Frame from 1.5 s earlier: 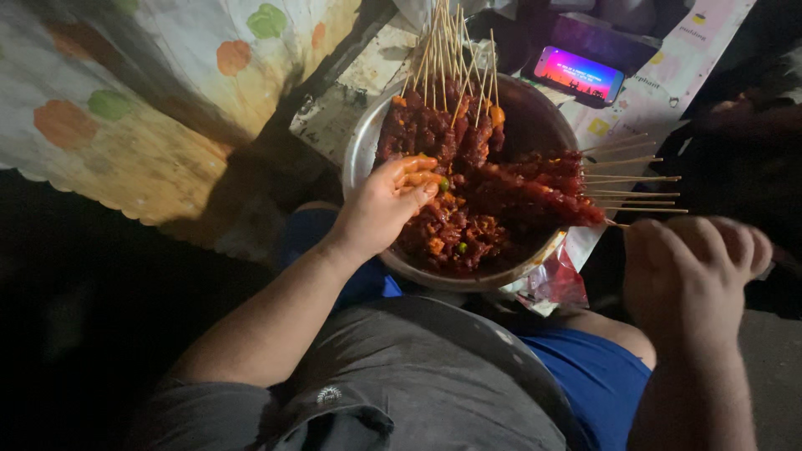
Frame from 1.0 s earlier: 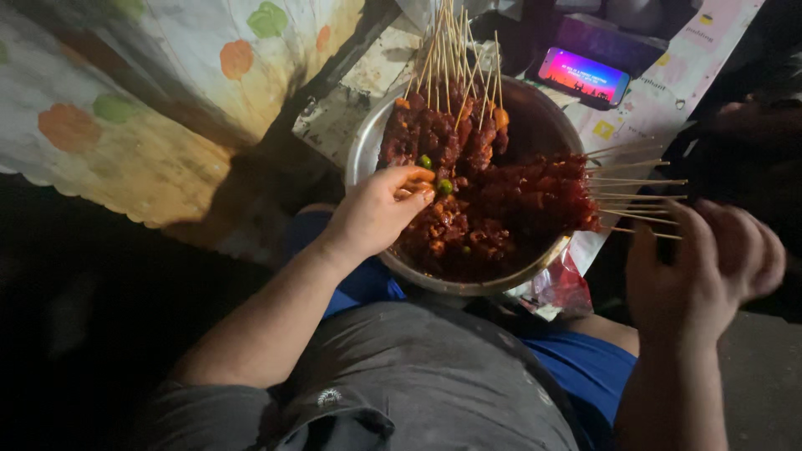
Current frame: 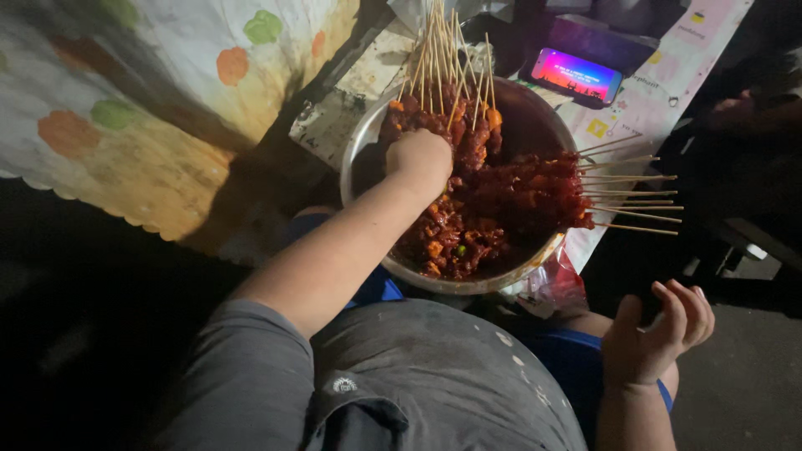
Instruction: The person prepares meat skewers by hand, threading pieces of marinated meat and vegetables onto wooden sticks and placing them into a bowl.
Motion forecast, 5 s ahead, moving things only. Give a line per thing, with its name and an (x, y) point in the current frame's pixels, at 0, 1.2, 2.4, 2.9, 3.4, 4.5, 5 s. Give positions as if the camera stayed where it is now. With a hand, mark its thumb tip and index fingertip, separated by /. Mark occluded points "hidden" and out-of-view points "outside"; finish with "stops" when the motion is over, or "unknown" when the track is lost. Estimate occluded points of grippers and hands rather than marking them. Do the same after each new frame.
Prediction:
meat skewer: hidden (483, 224) (493, 215) (492, 222) (482, 236) (500, 225) (504, 228)
left hand: (441, 165)/(431, 162) (410, 155)/(417, 136) (507, 238)/(519, 248) (494, 221)/(511, 229) (455, 172)/(477, 167) (392, 182)/(390, 186) (379, 215)/(381, 205)
right hand: (636, 297)/(655, 288) (524, 302)/(520, 282) (502, 296)/(492, 300) (503, 304)/(494, 307) (503, 310)/(493, 314) (516, 302)/(504, 302) (520, 303)/(507, 306)

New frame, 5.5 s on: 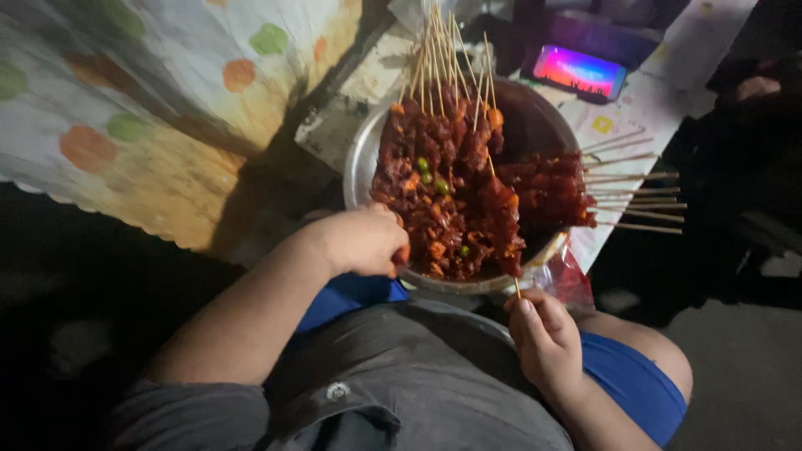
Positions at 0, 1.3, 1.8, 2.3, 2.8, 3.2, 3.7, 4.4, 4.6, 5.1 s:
meat skewer: (504, 225) (483, 236) (487, 233) (491, 234) (489, 240) (492, 240) (496, 246) (490, 228) stops
piece of marinated meat: (400, 256) (452, 158) (459, 171) (470, 169) (466, 186) (470, 187) (479, 203) hidden hidden hidden
left hand: (390, 277)/(398, 263) (451, 154)/(470, 151) (468, 172)/(484, 170) (469, 169)/(482, 162) (469, 182)/(478, 180) (457, 172)/(472, 176) (477, 190)/(491, 184) (503, 237)/(513, 230) (500, 241)/(505, 236) (506, 257)/(514, 225)
right hand: (526, 305)/(514, 307) (512, 313)/(502, 320) (513, 312)/(502, 315) (517, 314)/(506, 320) (515, 318)/(505, 320) (517, 317)/(507, 321) (517, 317)/(507, 323) (516, 309)/(505, 312) (511, 311)/(504, 311) (517, 308)/(508, 309)

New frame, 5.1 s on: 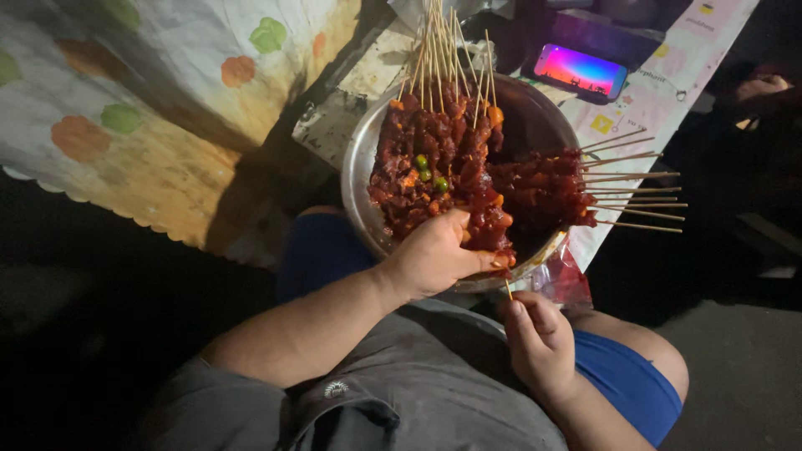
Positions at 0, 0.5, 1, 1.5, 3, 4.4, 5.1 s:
meat skewer: (489, 225) (483, 233) (506, 214) (542, 203) hidden hidden hidden
bunch of meat skewers: (554, 189) (554, 189) (554, 189) (554, 189) (572, 174) (610, 164) (591, 188)
left hand: (502, 254)/(511, 222) (484, 217)/(493, 211) (436, 174)/(441, 148) (409, 191)/(415, 160) (451, 223)/(451, 177) (493, 259)/(517, 237) (440, 237)/(439, 225)
right hand: (513, 305)/(504, 306) (511, 311)/(502, 316) (541, 309)/(538, 289) (635, 224)/(632, 222) (663, 182)/(675, 175) (683, 181)/(703, 177) (662, 185)/(684, 185)

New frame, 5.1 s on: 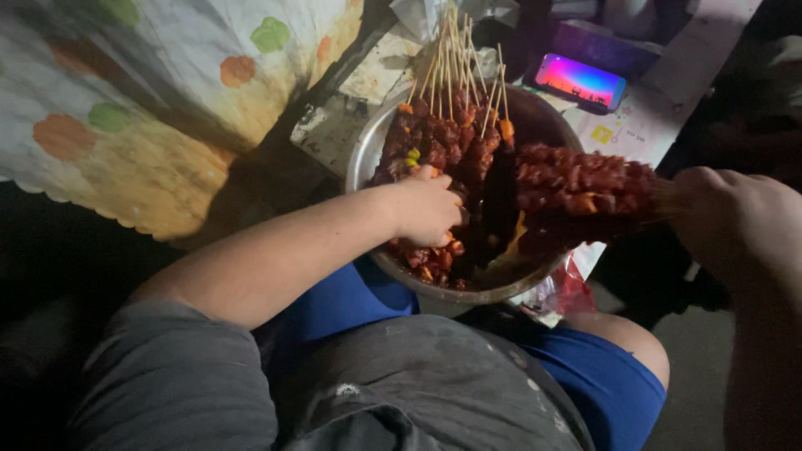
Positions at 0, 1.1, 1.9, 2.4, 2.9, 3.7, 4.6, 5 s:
bunch of meat skewers: (595, 197) (619, 199) (550, 208) (539, 218) (540, 216) (536, 224) (539, 225) (544, 225)
meat skewer: (505, 133) (505, 133) (505, 133) (508, 111) (537, 127) (504, 114) (497, 123) (501, 152)
left hand: (442, 243)/(441, 230) (482, 245)/(502, 235) (463, 267)/(474, 254) (510, 159)/(509, 157) (548, 113)/(551, 107) (506, 137)/(503, 126) (500, 148)/(503, 136) (477, 149)/(477, 143)
right hand: (665, 195)/(686, 196) (678, 208)/(688, 198) (626, 215)/(635, 221) (618, 224)/(622, 222) (624, 228)/(631, 224) (622, 238)/(630, 239) (627, 236)/(632, 238) (643, 243)/(636, 205)

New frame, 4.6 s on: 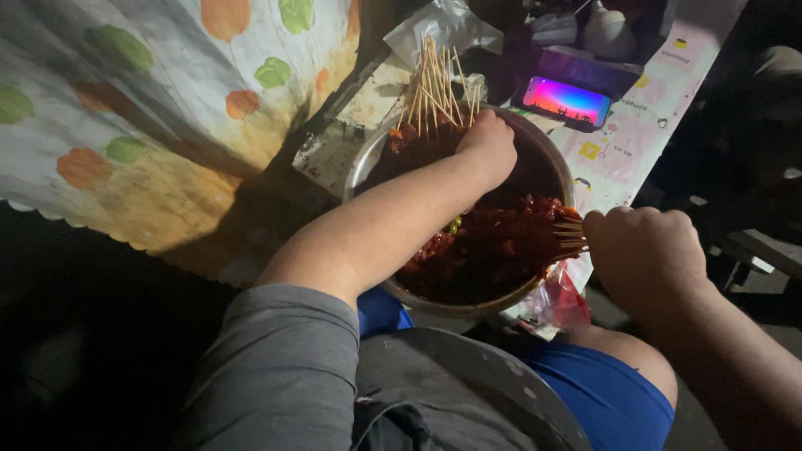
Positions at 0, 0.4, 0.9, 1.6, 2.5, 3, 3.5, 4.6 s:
meat skewer: (484, 140) (486, 167) (474, 210) (453, 242) (448, 253) (447, 256) (450, 253) (448, 261)
left hand: (489, 163)/(492, 152) (465, 165)/(465, 160) (495, 199)/(486, 219) (470, 251)/(480, 253) (464, 261)/(474, 266) (463, 262)/(473, 269) (463, 262)/(473, 268) (435, 224)/(455, 231)
right hand: (610, 244)/(614, 245) (622, 250)/(613, 214) (505, 332)/(501, 294) (492, 313)/(479, 313) (477, 315)/(471, 315) (479, 312)/(474, 315) (475, 314)/(475, 310) (476, 318)/(471, 318)

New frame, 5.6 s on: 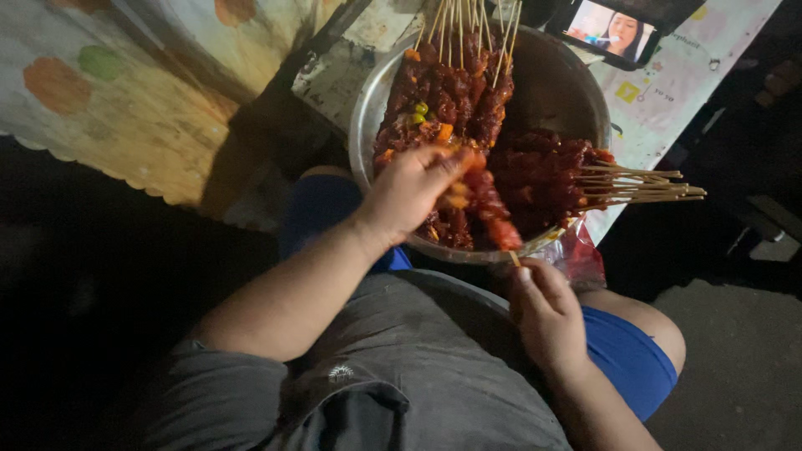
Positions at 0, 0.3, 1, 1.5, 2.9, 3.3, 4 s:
piece of marinated meat: hidden hidden hidden (416, 186) (443, 149) (451, 155) (468, 168)
left hand: (462, 157)/(471, 158) (425, 192)/(420, 189) (398, 170)/(401, 151) (409, 190)/(409, 191) (456, 145)/(473, 141) (441, 123)/(454, 125) (465, 148)/(473, 152)

